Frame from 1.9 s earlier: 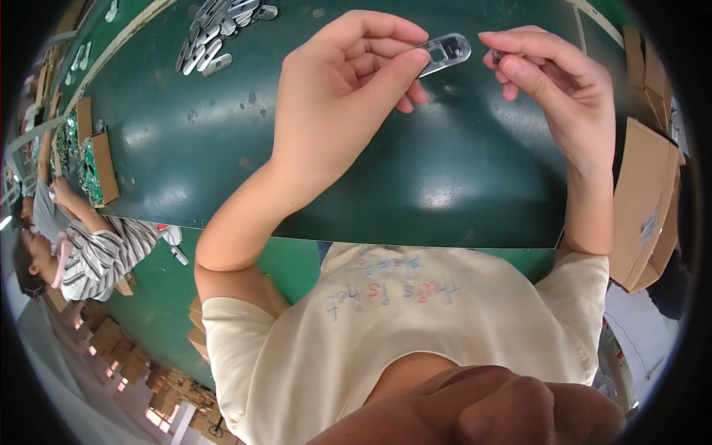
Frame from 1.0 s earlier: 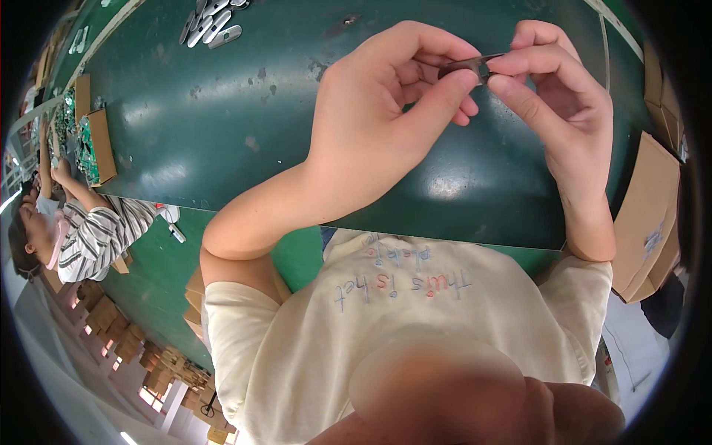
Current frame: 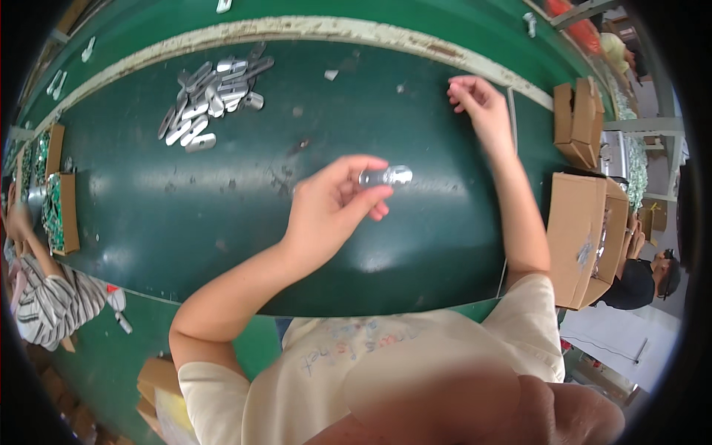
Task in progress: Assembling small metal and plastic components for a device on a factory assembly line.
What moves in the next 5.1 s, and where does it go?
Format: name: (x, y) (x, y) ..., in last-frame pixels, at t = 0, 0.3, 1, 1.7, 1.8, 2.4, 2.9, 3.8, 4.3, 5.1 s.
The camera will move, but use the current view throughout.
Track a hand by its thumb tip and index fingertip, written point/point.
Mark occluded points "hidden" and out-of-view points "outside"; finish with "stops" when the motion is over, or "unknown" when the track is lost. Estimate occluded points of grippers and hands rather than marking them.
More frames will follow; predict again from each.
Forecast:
silver oblong cover plate: (386, 176) (392, 187) (395, 157) (410, 174) (407, 174) (413, 178) (413, 180) (412, 219) (422, 227) hidden
mint plastic fan housing: (531, 24) (531, 24) (531, 24) (531, 24) (531, 24) (531, 24) (501, 14) (474, 227) (428, 228) (424, 232)
left hand: (385, 192)/(384, 167) (391, 200)/(392, 175) (392, 169)/(395, 146) (408, 187)/(411, 168) (407, 188)/(409, 166) (412, 191)/(414, 171) (414, 195)/(420, 175) (405, 238)/(410, 204) (401, 247)/(410, 212) (399, 234)/(395, 205)
right hand: (453, 88)/(449, 83) (448, 85)/(447, 81) (443, 82)/(441, 79) (448, 86)/(445, 83) (449, 84)/(447, 81) (475, 6)/(489, 3) (516, 20)/(522, 17) (478, 222)/(478, 187) (437, 240)/(443, 213) (428, 248)/(428, 217)

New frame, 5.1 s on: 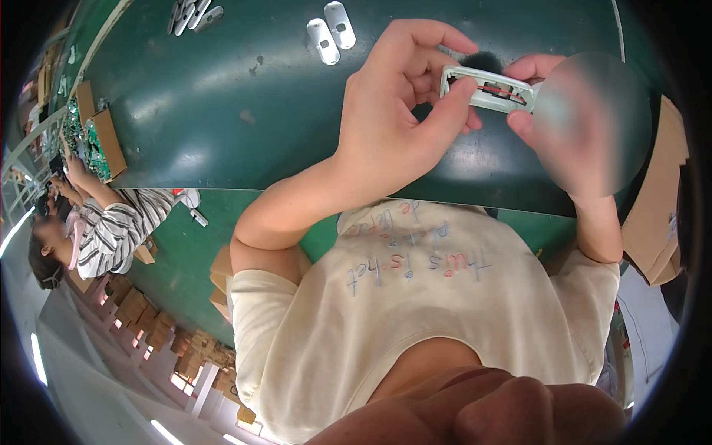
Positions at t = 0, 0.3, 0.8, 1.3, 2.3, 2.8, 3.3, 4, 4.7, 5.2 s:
silver oblong cover plate: hidden hidden hidden (499, 91) (482, 93) (474, 94) hidden hidden (488, 17) (526, 24)
mint plastic fan housing: (508, 95) (506, 87) (504, 82) (512, 108) (500, 102) (492, 105) (499, 93) (457, 60) (507, 31) (542, 38)
left hand: (471, 89)/(463, 45) (469, 90)/(467, 58) (469, 88)/(479, 64) (470, 81)/(495, 81) (468, 103)/(474, 81) (453, 109)/(485, 62) (483, 137)/(526, 84) (451, 60)/(462, 36) (445, 44)/(463, 43) (452, 55)/(469, 31)
right hand: (514, 119)/(515, 75) (519, 105)/(515, 66) (516, 109)/(524, 55) (528, 115)/(525, 76) (513, 91)/(503, 72) (510, 96)/(505, 73) (504, 106)/(519, 6) (491, 115)/(482, 67) (514, 90)/(514, 76) (546, 64)/(548, 16)

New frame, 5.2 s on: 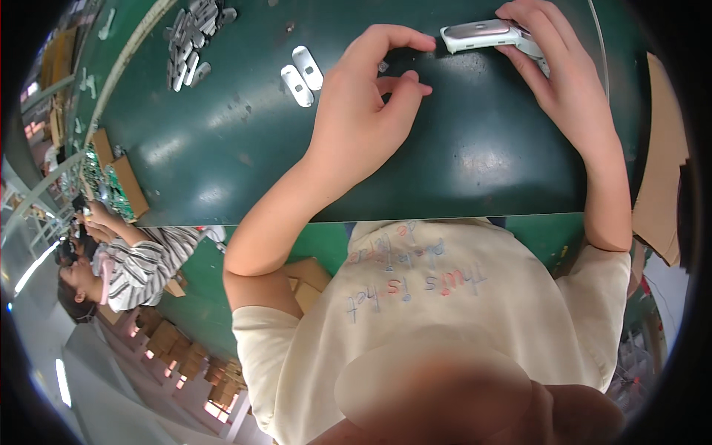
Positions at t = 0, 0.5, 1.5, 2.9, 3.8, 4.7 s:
silver oblong cover plate: (478, 29) (481, 43) (485, 73) hidden (468, 146) hidden
mint plastic fan housing: (501, 38) (502, 78) (497, 87) (413, 95) (448, 116) (382, 106)
left hand: (418, 79)/(430, 51) (473, 95)/(490, 58) (461, 89)/(489, 40) (375, 123)/(380, 86) (447, 154)/(435, 79) (380, 130)/(351, 69)
right hand: (513, 64)/(502, 12) (492, 111)/(503, 50) (499, 92)/(499, 63) (457, 62)/(427, 31) (510, 106)/(472, 105) (461, 105)/(420, 111)

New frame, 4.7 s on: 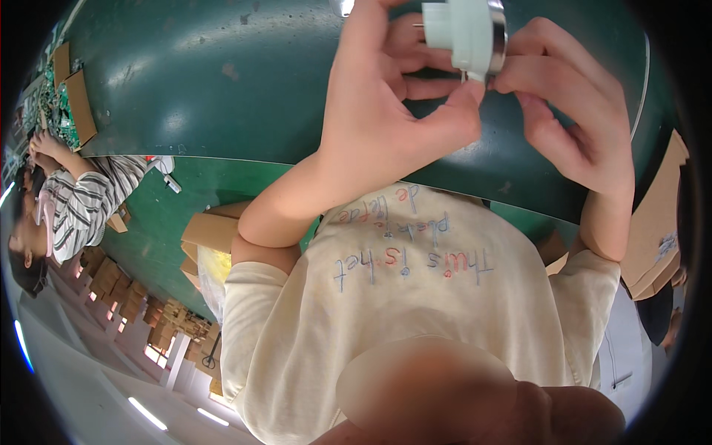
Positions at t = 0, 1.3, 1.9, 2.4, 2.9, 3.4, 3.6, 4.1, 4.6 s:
small dark metal button: hidden hidden hidden hidden (511, 70) (543, 68) (543, 62) (544, 52) hidden
mint plastic fan housing: (473, 53) (488, 30) (464, 19) (466, 22) (463, 28) outside (441, 7) (511, 35) (506, 25)
left hand: (454, 79)/outside (424, 54)/outside (424, 54)/outside (439, 58)/(443, 8) (454, 59)/outside (422, 21)/outside (436, 25)/outside (465, 36)/outside (456, 29)/outside
right hand: (540, 93)/(507, 79) (535, 37)/(488, 9) (488, 21)/(455, 34) (491, 27)/(472, 66) (497, 40)/(466, 59) (561, 53)/(504, 22) (552, 46)/(502, 15) (560, 51)/(532, 22) (581, 55)/(554, 29)

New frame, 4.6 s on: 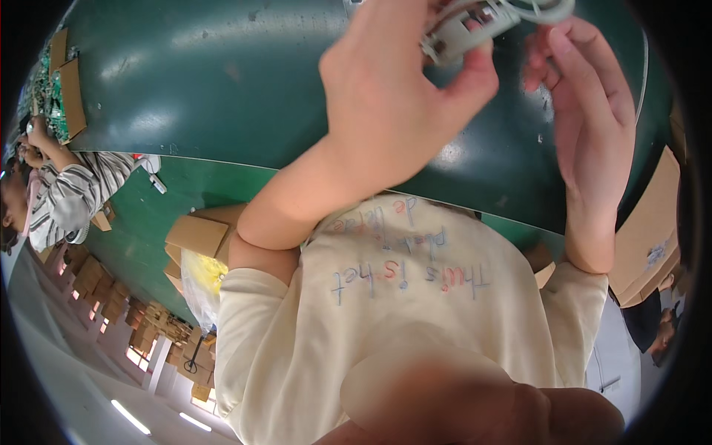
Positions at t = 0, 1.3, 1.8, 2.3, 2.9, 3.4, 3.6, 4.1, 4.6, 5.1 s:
small dark metal button: hidden hidden (557, 126) (547, 114) (536, 102) hidden hidden hidden hidden hidden
mint plastic fan housing: (495, 18) hidden (526, 68) hidden hidden hidden hidden (562, 97) (574, 115) (565, 117)
right hand: (573, 53)/(546, 27) (568, 165)/(572, 150) (566, 140)/(561, 109) (565, 123)/(554, 82) (550, 119)/(549, 86) (557, 118)/(558, 83) (558, 123)/(561, 86) (563, 135)/(571, 103) (557, 136)/(580, 97) (545, 131)/(553, 73)

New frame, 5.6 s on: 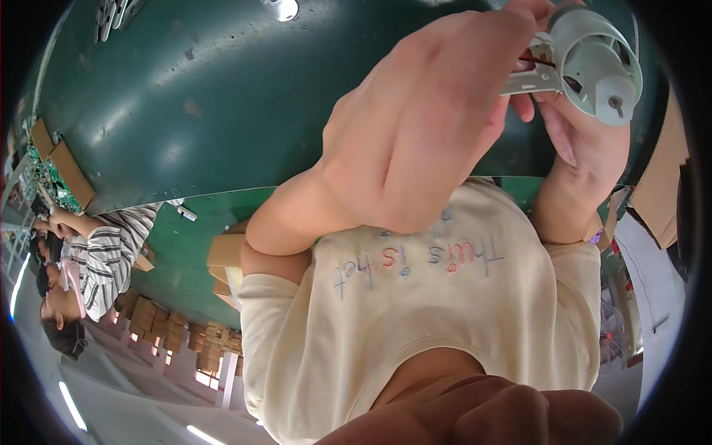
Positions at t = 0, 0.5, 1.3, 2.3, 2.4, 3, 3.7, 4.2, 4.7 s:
small dark metal button: hidden hidden hidden (502, 90) (507, 89) (524, 104) hidden hidden hidden
mint plastic fan housing: (558, 67) (548, 63) (547, 75) (532, 87) (536, 87) (555, 99) (554, 102) (566, 80) hidden
left hand: (490, 69)/(473, 1) (520, 85)/(515, 36) (513, 79)/(522, 55) (492, 92)/(503, 62) (500, 95)/(507, 63) (509, 108)/(511, 70) (505, 104)/(507, 74) (501, 82)/(516, 46) outside
right hand: (608, 79)/(561, 21) (542, 78)/(524, 21) (552, 82)/(532, 28) (520, 97)/(519, 39) (518, 93)/(525, 37) (546, 114)/(544, 61) (570, 143)/(558, 75) (553, 110)/(547, 44) unknown

